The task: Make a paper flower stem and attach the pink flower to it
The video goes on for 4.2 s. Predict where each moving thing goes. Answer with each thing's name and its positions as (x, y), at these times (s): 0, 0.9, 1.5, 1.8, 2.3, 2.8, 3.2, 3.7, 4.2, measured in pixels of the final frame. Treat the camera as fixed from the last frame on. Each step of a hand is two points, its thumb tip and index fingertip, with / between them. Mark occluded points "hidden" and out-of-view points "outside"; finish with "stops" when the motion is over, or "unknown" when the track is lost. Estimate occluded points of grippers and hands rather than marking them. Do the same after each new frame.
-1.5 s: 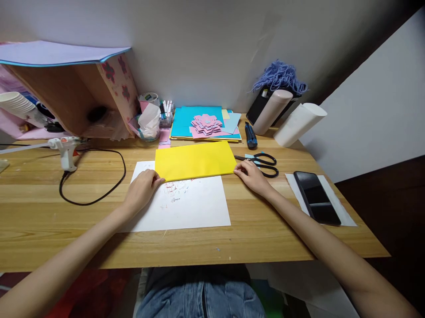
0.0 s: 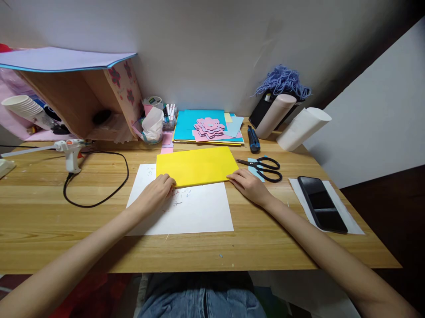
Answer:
left hand: (170, 187)/(173, 189) (168, 186)/(170, 188) (179, 190)/(176, 192) (178, 192)/(176, 193) (174, 196)/(176, 197) (173, 200)/(174, 202) (174, 199)/(174, 202) (172, 198)/(171, 200) (169, 196)/(165, 200)
right hand: (232, 181)/(227, 180) (231, 179)/(229, 181) (229, 183)/(229, 182) (228, 186)/(228, 187) (227, 191)/(226, 191) (229, 190)/(229, 195) (230, 189)/(227, 191) (228, 189)/(226, 192) (229, 186)/(227, 189)

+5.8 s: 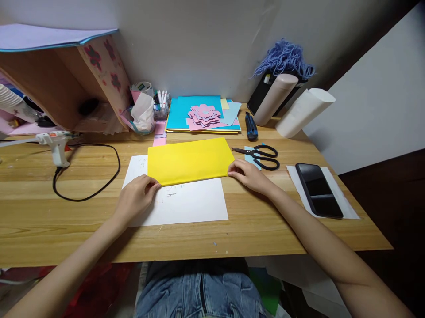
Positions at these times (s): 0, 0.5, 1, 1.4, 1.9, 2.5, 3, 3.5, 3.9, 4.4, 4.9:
left hand: (159, 186)/(157, 188) (154, 187)/(158, 187) (157, 189)/(157, 189) (158, 183)/(155, 185) (159, 183)/(163, 182) (160, 186)/(164, 187) (165, 180)/(165, 182) (164, 178)/(161, 180) (162, 178)/(159, 180) (159, 183)/(162, 183) (159, 177)/(159, 179)
right hand: (229, 173)/(230, 174) (231, 176)/(227, 178) (231, 174)/(227, 177) (229, 171)/(227, 173) (229, 174)/(225, 175) (228, 173)/(225, 175) (227, 170)/(223, 172) (227, 170)/(222, 171) (227, 171)/(222, 171) (227, 170)/(223, 171) (226, 165)/(225, 168)

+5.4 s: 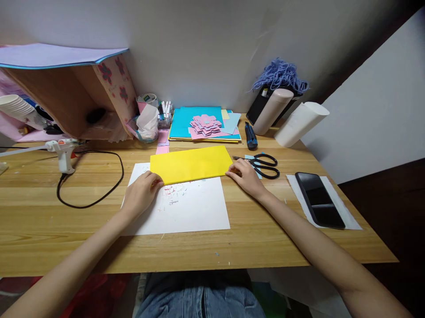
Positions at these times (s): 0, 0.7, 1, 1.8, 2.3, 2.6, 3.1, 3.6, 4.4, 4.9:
right hand: (227, 172)/(230, 173) (227, 176)/(223, 176) (227, 179)/(224, 181) (225, 180)/(221, 180) (225, 178)/(223, 179) (225, 175)/(223, 177) (224, 172)/(225, 174) (225, 177)/(221, 177) (223, 173)/(224, 174) (222, 171)/(224, 172)

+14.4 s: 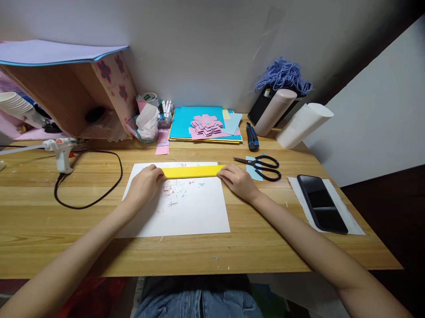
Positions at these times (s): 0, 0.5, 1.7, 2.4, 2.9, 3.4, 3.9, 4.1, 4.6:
yellow paper sheet: (190, 172) (189, 171) (188, 170) (190, 171) (189, 174) (186, 177) (177, 170) (164, 170) (148, 170)
left hand: (162, 175)/(162, 180) (165, 179)/(167, 182) (161, 180)/(165, 179) (162, 178)/(166, 181) (167, 178)/(169, 180) (166, 181)/(166, 183) (158, 172)/(156, 168) (162, 172)/(165, 177) (149, 170)/(154, 172)
right hand: (221, 176)/(217, 177) (220, 175)/(216, 175) (218, 173)/(216, 172) (197, 173)/(200, 177) (197, 174)/(198, 179) (191, 179)/(192, 181) (186, 171)/(187, 177) (170, 171)/(174, 177) (154, 175)/(155, 181)

